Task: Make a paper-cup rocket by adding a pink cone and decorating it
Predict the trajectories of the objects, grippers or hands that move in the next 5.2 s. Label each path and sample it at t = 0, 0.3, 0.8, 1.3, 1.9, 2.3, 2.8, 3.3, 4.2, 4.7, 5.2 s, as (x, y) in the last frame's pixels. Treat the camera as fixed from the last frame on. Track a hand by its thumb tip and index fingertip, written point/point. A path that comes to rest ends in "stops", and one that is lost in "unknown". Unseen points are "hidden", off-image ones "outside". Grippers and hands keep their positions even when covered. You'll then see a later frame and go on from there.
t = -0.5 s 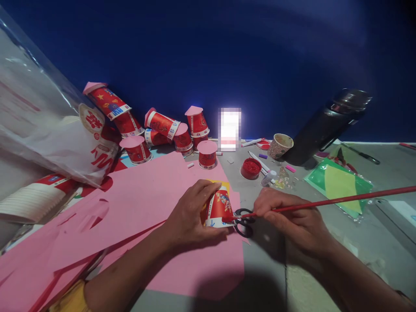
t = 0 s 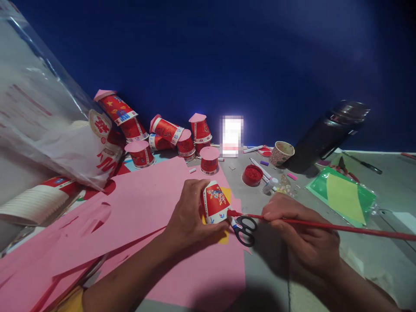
long red paintbrush: (326, 226) (317, 239) (313, 237) (314, 237) (322, 232) (319, 196) (314, 197) (315, 197) (321, 200) (324, 197) (315, 200)
left hand: (225, 219)/(214, 184) (222, 216)/(212, 184) (222, 216)/(211, 184) (223, 215)/(212, 184) (224, 214)/(212, 183) (226, 217)/(215, 183) (229, 222)/(218, 185) (228, 222)/(218, 185) (228, 223)/(219, 185) (228, 221)/(221, 190) (230, 224)/(224, 194)
right hand: (271, 221)/(266, 225) (264, 226)/(258, 231) (260, 226)/(255, 233) (261, 224)/(253, 231) (266, 220)/(260, 226) (268, 197)/(266, 205) (262, 202)/(260, 213) (261, 204)/(259, 214) (265, 204)/(262, 214) (270, 198)/(266, 206) (258, 207)/(257, 215)

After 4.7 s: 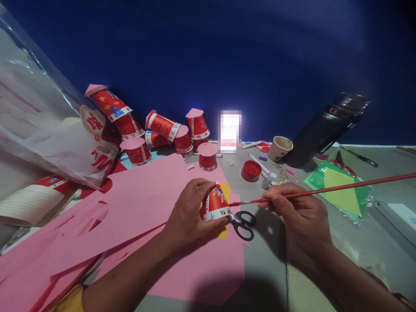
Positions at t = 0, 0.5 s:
long red paintbrush: (322, 191) (314, 194)
right hand: (268, 193)/(265, 201) (257, 202)/(255, 210)

